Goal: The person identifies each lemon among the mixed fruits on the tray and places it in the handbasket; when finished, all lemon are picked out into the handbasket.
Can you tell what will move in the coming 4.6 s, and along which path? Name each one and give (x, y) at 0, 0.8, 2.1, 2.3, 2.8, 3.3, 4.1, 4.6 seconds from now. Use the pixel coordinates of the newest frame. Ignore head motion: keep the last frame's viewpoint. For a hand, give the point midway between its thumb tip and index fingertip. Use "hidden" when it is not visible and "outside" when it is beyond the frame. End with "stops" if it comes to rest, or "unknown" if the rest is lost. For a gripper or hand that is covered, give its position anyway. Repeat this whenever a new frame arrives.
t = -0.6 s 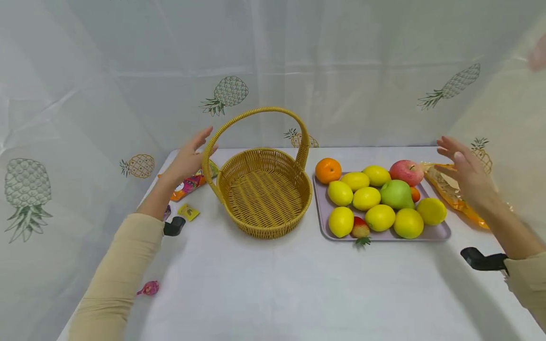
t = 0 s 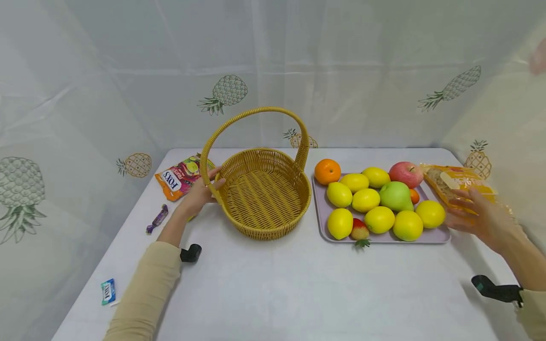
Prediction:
yellow lemon: (431, 213) (432, 210) (248, 198) (236, 201) (236, 196) stops

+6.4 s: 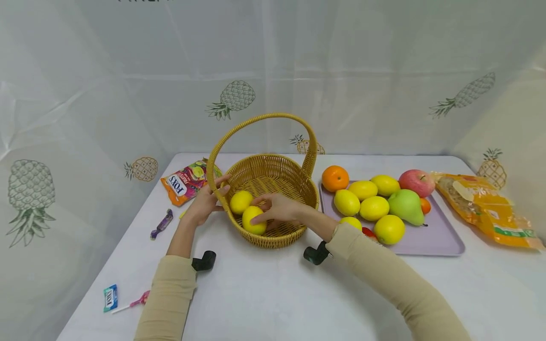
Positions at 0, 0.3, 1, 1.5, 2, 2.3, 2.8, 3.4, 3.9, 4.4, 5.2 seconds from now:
yellow lemon: (254, 220) (251, 219) (247, 205) stops
yellow lemon: (390, 229) (390, 229) (390, 229) (390, 229) (393, 233) (397, 227) (358, 200) (271, 220) (253, 222) (259, 224) (259, 224)
right hand: (251, 216) (254, 210) (343, 185) (392, 208) (395, 228) (399, 223) (360, 196) (269, 214) (251, 219) (272, 199) (346, 218)

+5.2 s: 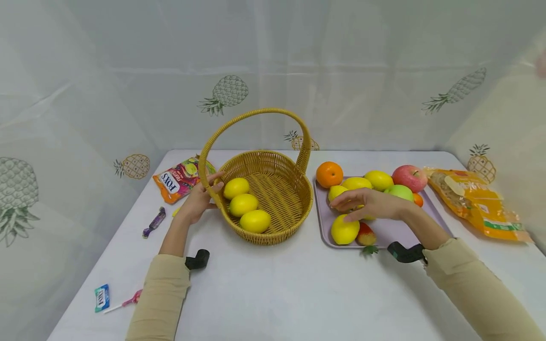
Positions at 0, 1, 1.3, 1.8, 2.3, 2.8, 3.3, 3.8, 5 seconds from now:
yellow lemon: (345, 229) (328, 198) (289, 211) (259, 222) (253, 228) stops
yellow lemon: (369, 216) (369, 216) (369, 216) (369, 216) (369, 216) (369, 216) (369, 216) (369, 216) (314, 189)
right hand: (341, 214) (326, 193) (285, 201) (256, 218) (249, 222) (276, 190) (354, 176) (369, 194) (312, 184)

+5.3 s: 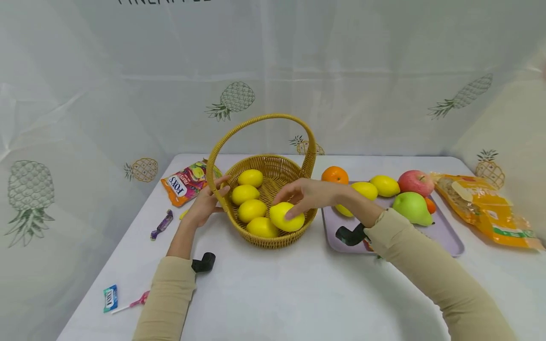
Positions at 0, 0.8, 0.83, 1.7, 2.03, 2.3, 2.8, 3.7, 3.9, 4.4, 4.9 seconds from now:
yellow lemon: (287, 217) (275, 228) stops
yellow lemon: (344, 209) (344, 209) (344, 209) (344, 209) (344, 209) (346, 204) (336, 208) (283, 198) (272, 204) (270, 208) (270, 208)
right hand: (281, 212) (267, 231) (267, 231) (331, 175) (347, 189) (345, 199) (334, 205) (281, 193) (269, 200) (264, 205) (292, 187)

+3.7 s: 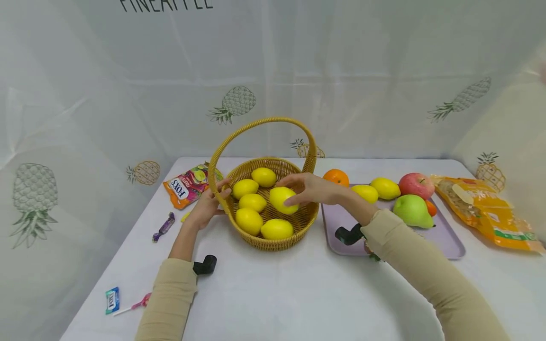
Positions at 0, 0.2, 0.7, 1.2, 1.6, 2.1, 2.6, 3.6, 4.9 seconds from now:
yellow lemon: (284, 200) (274, 206) (271, 210) stops
yellow lemon: (364, 193) (364, 193) (364, 193) (364, 193) (364, 193) (361, 197) (361, 193) (274, 186) (268, 192)
right hand: (282, 195) (270, 202) (266, 207) (293, 189) (345, 175) (359, 193) (357, 189) (270, 179) (277, 182)

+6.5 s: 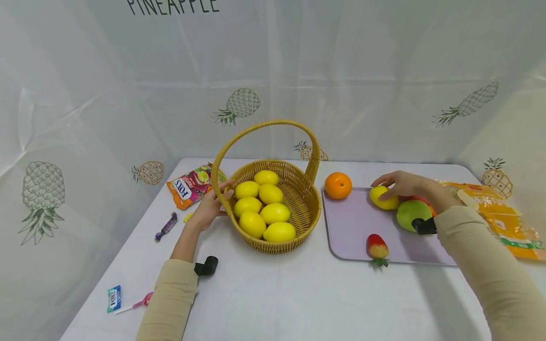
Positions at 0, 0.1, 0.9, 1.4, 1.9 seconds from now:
yellow lemon: (385, 197) (385, 197) (312, 191) (294, 200) (296, 202)
right hand: (380, 194) (379, 193) (314, 183) (289, 194) (290, 200)

